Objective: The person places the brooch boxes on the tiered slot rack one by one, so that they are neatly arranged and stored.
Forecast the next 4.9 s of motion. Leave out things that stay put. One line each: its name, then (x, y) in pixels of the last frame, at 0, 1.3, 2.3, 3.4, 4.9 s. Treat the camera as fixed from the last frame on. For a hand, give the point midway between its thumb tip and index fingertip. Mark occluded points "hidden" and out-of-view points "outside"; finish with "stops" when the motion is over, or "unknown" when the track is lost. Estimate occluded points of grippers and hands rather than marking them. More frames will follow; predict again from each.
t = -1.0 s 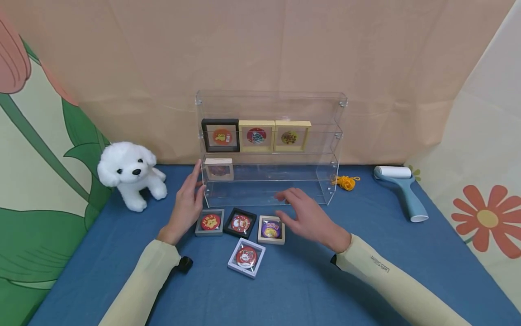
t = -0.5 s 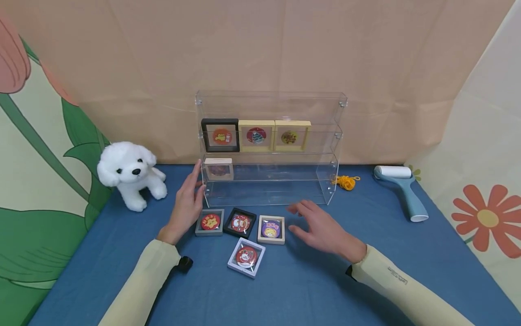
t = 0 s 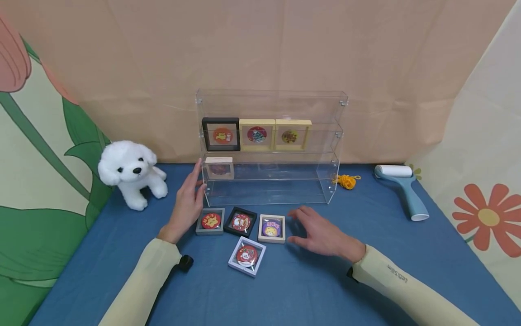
cream box with purple brooch: (272, 228) (272, 229) (273, 230) (273, 215) (254, 164)
right hand: (284, 228) (278, 231) (279, 223) (281, 208) (263, 158)

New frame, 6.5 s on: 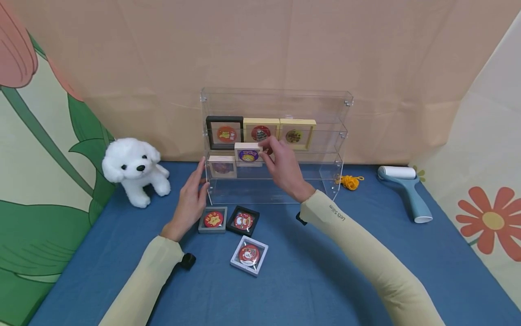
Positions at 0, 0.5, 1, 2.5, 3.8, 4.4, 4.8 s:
cream box with purple brooch: (249, 155) (249, 162) (249, 167) stops
right hand: (256, 150) (256, 156) (255, 161) (270, 160) (277, 212) (285, 245) (280, 257)

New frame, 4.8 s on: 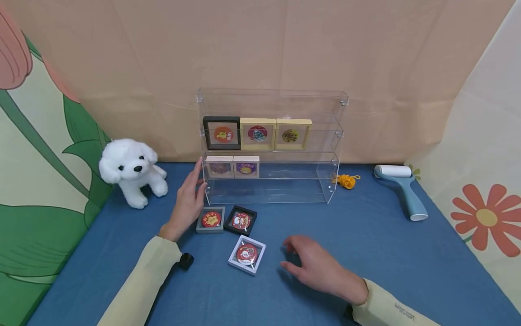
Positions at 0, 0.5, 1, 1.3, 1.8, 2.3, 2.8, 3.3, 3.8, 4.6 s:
pale lavender box with red brooch: (247, 254) (247, 254) (247, 254) (247, 255) (254, 253) (254, 255) (254, 257) (258, 249) (266, 225) (274, 184)
right hand: (278, 255) (263, 258) (254, 261) (253, 260) (259, 257) (260, 252) (259, 248) (264, 240) (274, 219) (282, 180)

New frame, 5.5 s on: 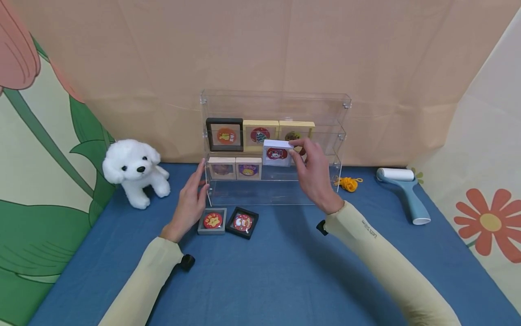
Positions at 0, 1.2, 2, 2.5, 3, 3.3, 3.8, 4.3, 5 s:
pale lavender box with red brooch: (278, 153) (274, 162) (274, 168) stops
right hand: (286, 147) (281, 155) (280, 162) (287, 160) (285, 175) (281, 193) (280, 221) (276, 230) (259, 227)

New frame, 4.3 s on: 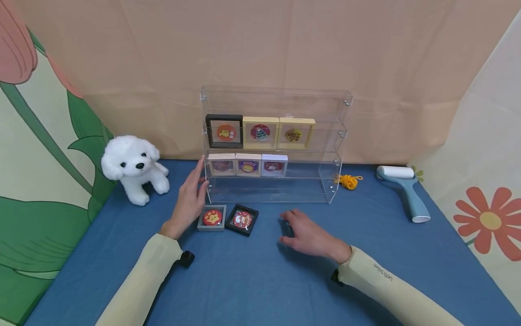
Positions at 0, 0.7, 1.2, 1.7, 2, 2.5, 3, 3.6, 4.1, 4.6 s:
small black box with red brooch: (242, 219) (242, 219) (242, 219) (242, 219) (244, 219) (245, 220) (244, 223) (252, 217) (275, 193) (293, 167)
right hand: (276, 228) (259, 224) (249, 223) (246, 222) (247, 221) (249, 221) (249, 214) (258, 209) (284, 187) (303, 161)

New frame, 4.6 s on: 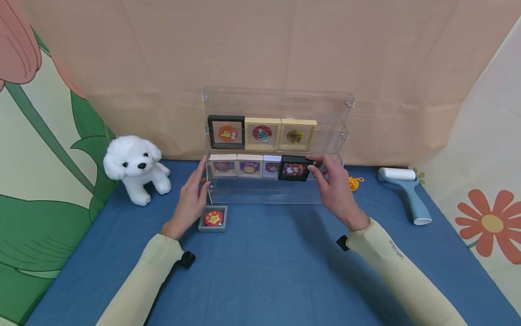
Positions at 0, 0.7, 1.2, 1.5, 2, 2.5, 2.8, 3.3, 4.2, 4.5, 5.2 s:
small black box with red brooch: (295, 168) (304, 151) (303, 153) (303, 160) (301, 166) stops
right hand: (304, 162) (314, 143) (313, 145) (311, 151) (309, 157) (308, 159) (309, 158) (310, 161) (285, 210) (278, 220) (261, 224)

